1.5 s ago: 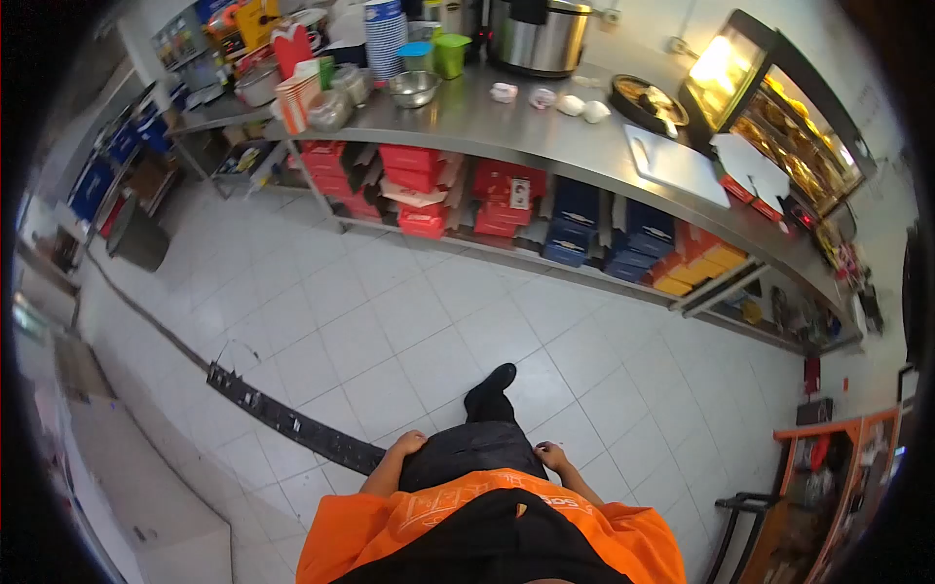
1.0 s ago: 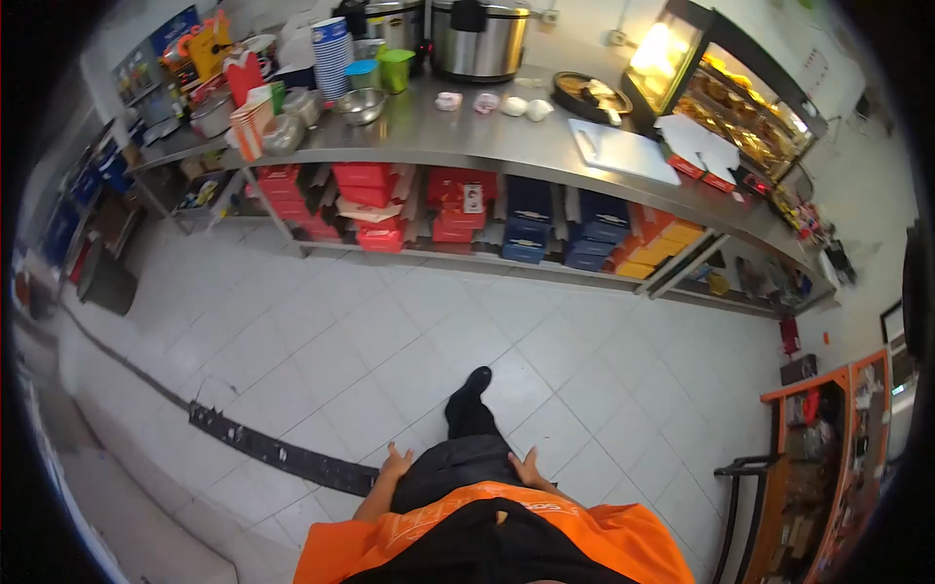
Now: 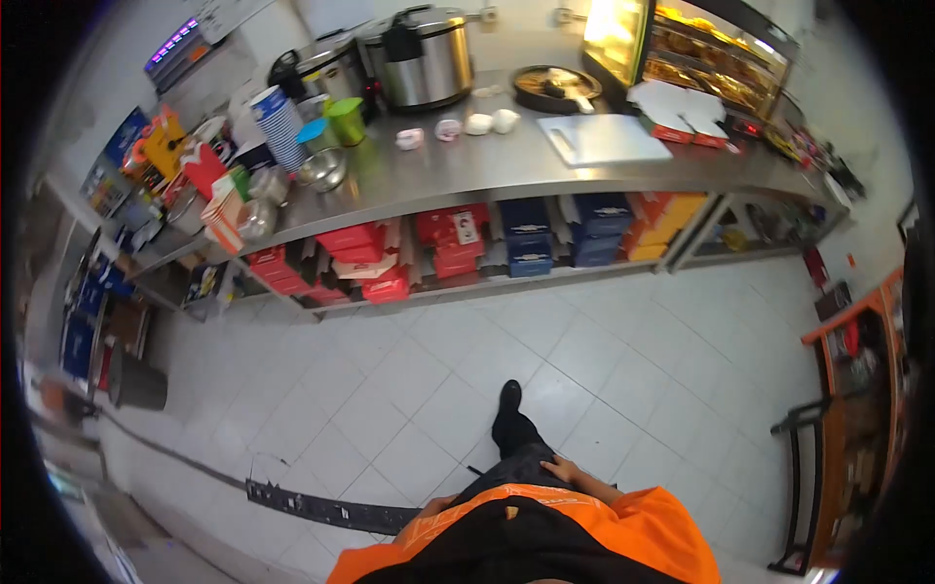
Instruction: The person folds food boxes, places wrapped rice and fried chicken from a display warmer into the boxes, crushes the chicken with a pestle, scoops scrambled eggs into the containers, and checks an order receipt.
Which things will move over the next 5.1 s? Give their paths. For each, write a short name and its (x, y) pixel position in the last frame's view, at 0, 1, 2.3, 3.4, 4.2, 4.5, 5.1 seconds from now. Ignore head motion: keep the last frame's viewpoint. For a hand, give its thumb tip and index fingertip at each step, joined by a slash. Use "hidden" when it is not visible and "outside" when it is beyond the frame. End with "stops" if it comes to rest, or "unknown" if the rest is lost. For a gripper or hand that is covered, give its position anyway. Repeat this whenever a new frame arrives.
tall stack of red, orange and green food boxes: (451, 229) (451, 229) (457, 240) (447, 261) (472, 254) (474, 261) (442, 278)
left hand: (451, 484)/(441, 490) (375, 204)/(381, 199) (440, 245)/(434, 245) (429, 294)/(424, 292) (406, 310)/(390, 293) (379, 301)/(385, 282) (353, 314)/(361, 302)
right hand: (539, 462)/(552, 456) (542, 178)/(540, 175) (480, 213)/(477, 215) (478, 207)/(480, 202) (518, 256)/(507, 252) (553, 264)/(542, 259) (512, 253)/(508, 254)

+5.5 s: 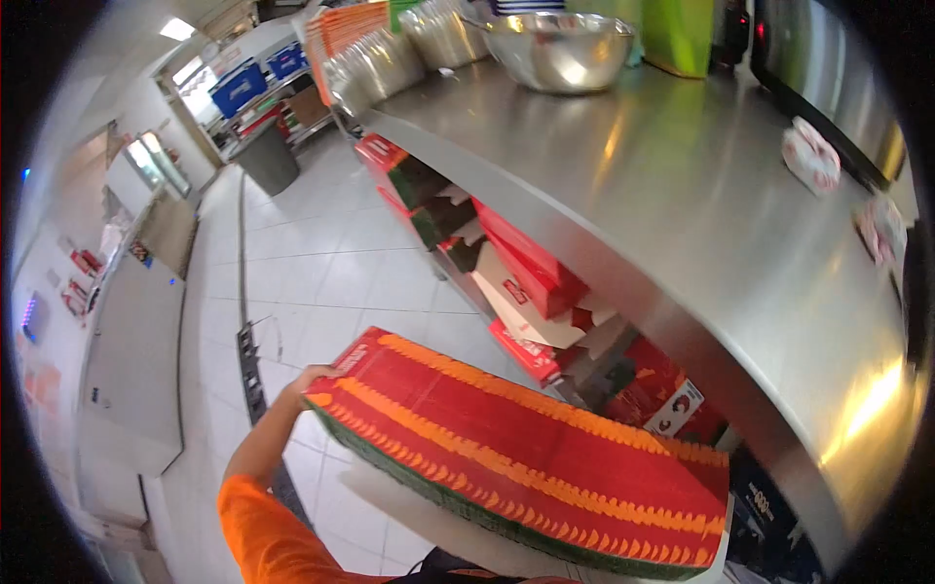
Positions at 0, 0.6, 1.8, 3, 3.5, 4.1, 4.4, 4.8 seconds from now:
tall stack of red, orange and green food boxes: (519, 460) (139, 423) hidden hidden hidden hidden hidden hidden
stack of navy food boxes: hidden outside outside outside outside (462, 1) (459, 9) (459, 9)
left hand: (335, 369)/(354, 373) (103, 392)/(125, 399) (688, 93)/(712, 130) unknown
right hand: (670, 472)/(659, 458) (505, 260)/(505, 275) unknown

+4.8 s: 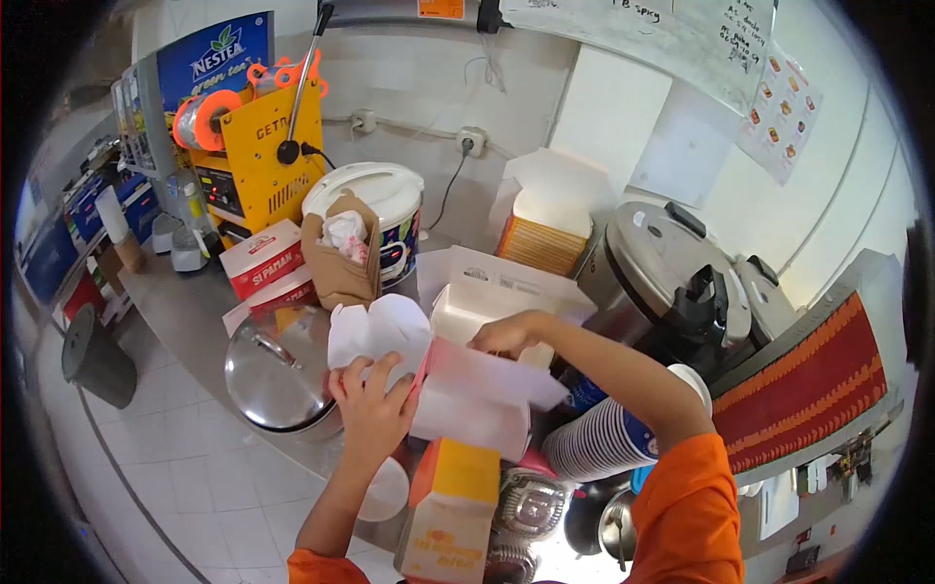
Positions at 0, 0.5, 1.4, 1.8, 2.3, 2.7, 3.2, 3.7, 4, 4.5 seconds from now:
tall stack of red, orange and green food boxes: (804, 394) (804, 394) (804, 394) (806, 409) (802, 454) (798, 512) (893, 415) (851, 184) (730, 158) (633, 122)
stack of yellow-orange food boxes: (548, 231) (557, 213) (517, 224) (481, 204) stops
left hand: (413, 391)/(404, 384) (407, 397)/(402, 390) (422, 404)/(409, 380) (709, 530)/(730, 490) (712, 458)/(711, 461) (715, 454)/(717, 458) unknown
right hand: (467, 355)/(469, 365) (558, 238)/(559, 211) (563, 236)/(554, 225) (871, 363)/(884, 330) unknown

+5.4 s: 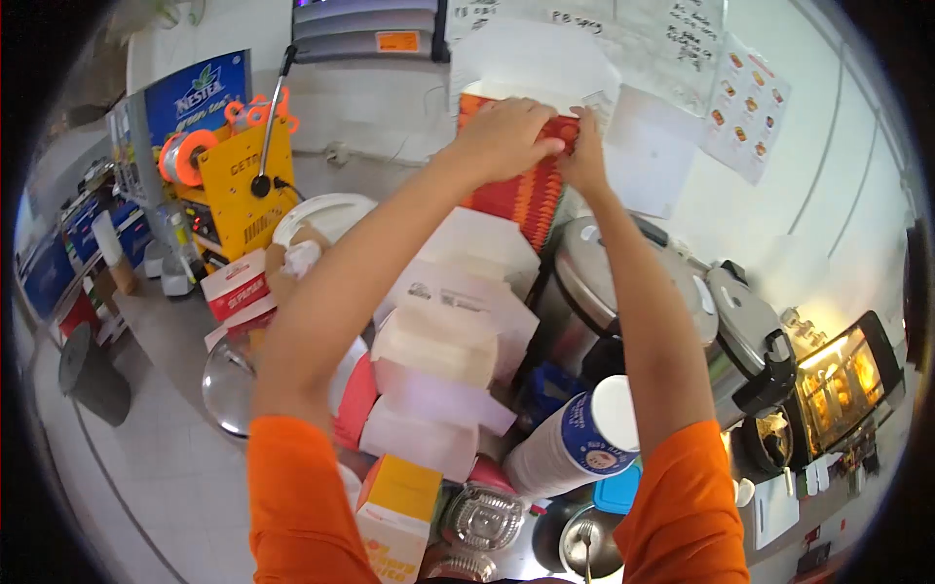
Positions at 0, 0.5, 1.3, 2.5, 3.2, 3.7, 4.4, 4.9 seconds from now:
tall stack of red, orange and green food boxes: (519, 182) (514, 179) (506, 156) stops
red and green food box with white interior: hidden (568, 102) (886, 348) (842, 519) (846, 515) (834, 497) (810, 508) (809, 515)
red and green food box with white interior: hidden hidden (888, 389) hidden hidden (843, 498) (827, 498) (828, 498)
left hand: (555, 153)/(547, 123) (580, 93)/(565, 92) (852, 375)/(861, 349) (833, 537)/(826, 543) (845, 524)/(845, 522) (843, 491)/(840, 490) (819, 498)/(815, 493) (819, 502)/(813, 501)
right hand: (561, 146)/(571, 109) (580, 180)/(587, 137) unknown

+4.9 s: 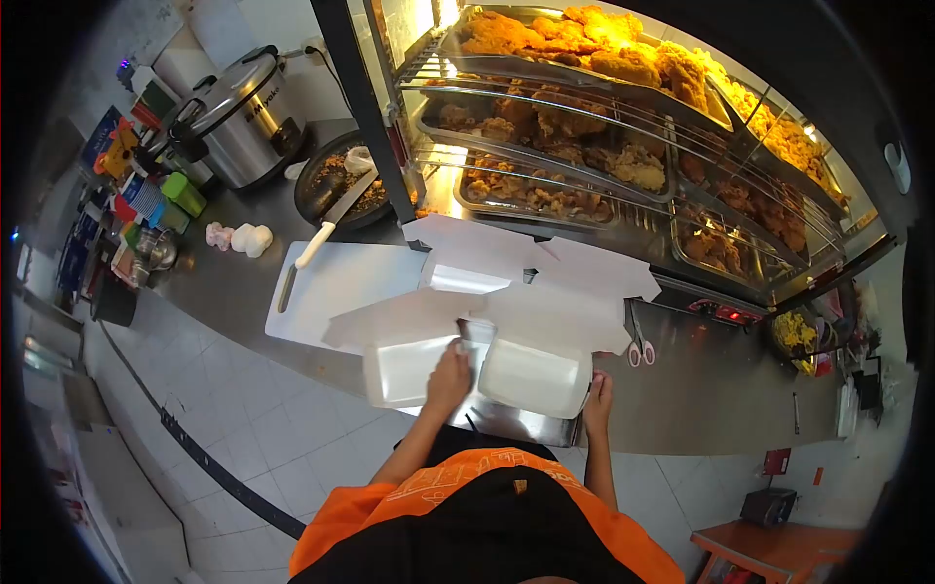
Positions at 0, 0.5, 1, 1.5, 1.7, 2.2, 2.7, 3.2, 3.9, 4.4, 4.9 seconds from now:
red and green food box with white interior: (413, 365) (449, 345) (471, 354) stops
red and green food box with white interior: (535, 372) (550, 371) (563, 360) (563, 360) (563, 360) (563, 360) (563, 360) (553, 344) (582, 367) stops
rice ball in white wrapper: (243, 238) (243, 238) (243, 238) (242, 236) (251, 237) (243, 256) (436, 341) hidden hidden hidden (438, 366)
rice ball in white wrapper: (259, 241) (259, 241) (259, 241) (259, 241) (254, 241) (268, 291) (554, 364) hidden hidden hidden (552, 377)
rice ball in pink-printed wrapper: (225, 237) (225, 237) (225, 237) (225, 237) (225, 237) (225, 237) (225, 237) (225, 237) (242, 263) (269, 300) (551, 231)
rice ball in pink-printed wrapper: (213, 234) (213, 234) (213, 234) (213, 234) (213, 234) (213, 234) (213, 234) (213, 234) (213, 234) (222, 233) (228, 247)
left hand: (464, 354)/(455, 342) (515, 349)/(505, 343) (439, 350)/(456, 324) (239, 257)/(232, 233) (246, 247)/(239, 225) (223, 252)/(237, 246) (430, 369)/(456, 357) (293, 259)/(292, 236) (242, 259)/(240, 249) (229, 231)/(220, 221) (222, 250)/(230, 236)
right hand: (598, 375)/(595, 371) (597, 355)/(596, 356) (638, 372)/(661, 370) (249, 291)/(245, 260) (241, 259)/(237, 232) (258, 272)/(262, 269) (525, 350)/(562, 361) (486, 330)/(513, 338) (237, 275)/(251, 261) (260, 306)/(274, 292) (538, 251)/(578, 220)

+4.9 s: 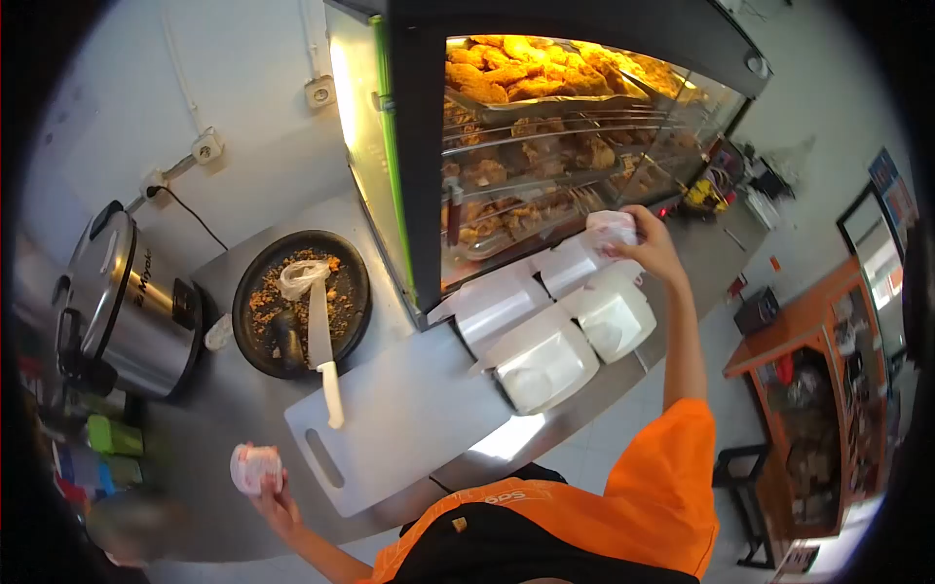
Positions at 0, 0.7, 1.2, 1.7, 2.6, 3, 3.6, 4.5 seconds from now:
rice ball in pink-printed wrapper: (611, 232) (575, 270) (558, 287) (560, 288) (560, 288) (560, 288) (560, 288) hidden
rice ball in pink-printed wrapper: (256, 469) (478, 320) (482, 332) stops
clear plastic glove: (304, 276) (304, 276) (304, 276) (310, 267) (366, 368) (407, 369) (488, 242) (706, 258)
sliding glass door of the warmer: (533, 153) (533, 153) (533, 153) (533, 153) (533, 153) (533, 153) (546, 170) (685, 139)
left hand: (263, 478)/(244, 455) (499, 311)/(487, 315) (399, 318)/(406, 323) (295, 272)/(287, 273) (421, 424)/(420, 414) (475, 451)/(472, 445) (424, 391)/(421, 382) (468, 214)/(415, 204)
right hand: (610, 251)/(616, 215) (579, 283)/(561, 283) (561, 282)/(547, 278) (549, 364)/(541, 361) (391, 330)/(342, 340) (425, 323)/(382, 306) (460, 217)/(464, 213) (717, 232)/(712, 228)

